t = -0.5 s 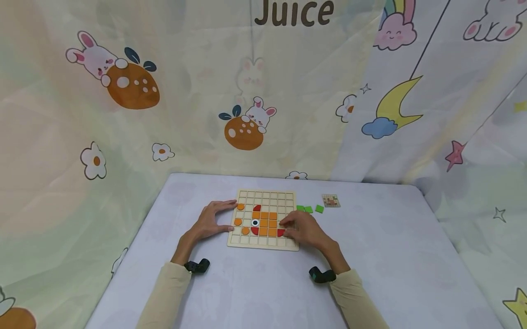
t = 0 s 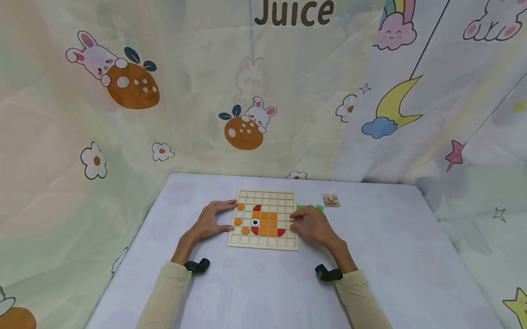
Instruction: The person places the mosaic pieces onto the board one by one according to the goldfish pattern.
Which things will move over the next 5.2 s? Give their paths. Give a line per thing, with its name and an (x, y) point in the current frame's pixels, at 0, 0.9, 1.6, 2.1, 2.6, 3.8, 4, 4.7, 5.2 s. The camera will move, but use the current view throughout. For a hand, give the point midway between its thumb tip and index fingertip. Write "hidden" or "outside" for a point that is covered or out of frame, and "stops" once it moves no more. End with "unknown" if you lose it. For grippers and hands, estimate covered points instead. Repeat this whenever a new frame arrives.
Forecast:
green square mosaic tile: (320, 207) (319, 209) (319, 208) (306, 207) (296, 209) (289, 210) stops
right hand: (293, 224) (322, 211) (323, 210) (310, 208) (299, 210) (293, 208) (299, 207) (313, 211) (310, 208)

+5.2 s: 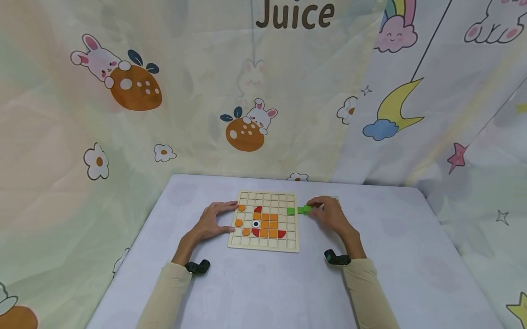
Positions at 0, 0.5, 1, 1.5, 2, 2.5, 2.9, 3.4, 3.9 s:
green square mosaic tile: (307, 208) (292, 209) (284, 210) stops
right hand: (311, 210) (295, 210) (287, 211) (285, 211) (285, 211) (300, 207) (306, 211) (306, 210) (300, 207)

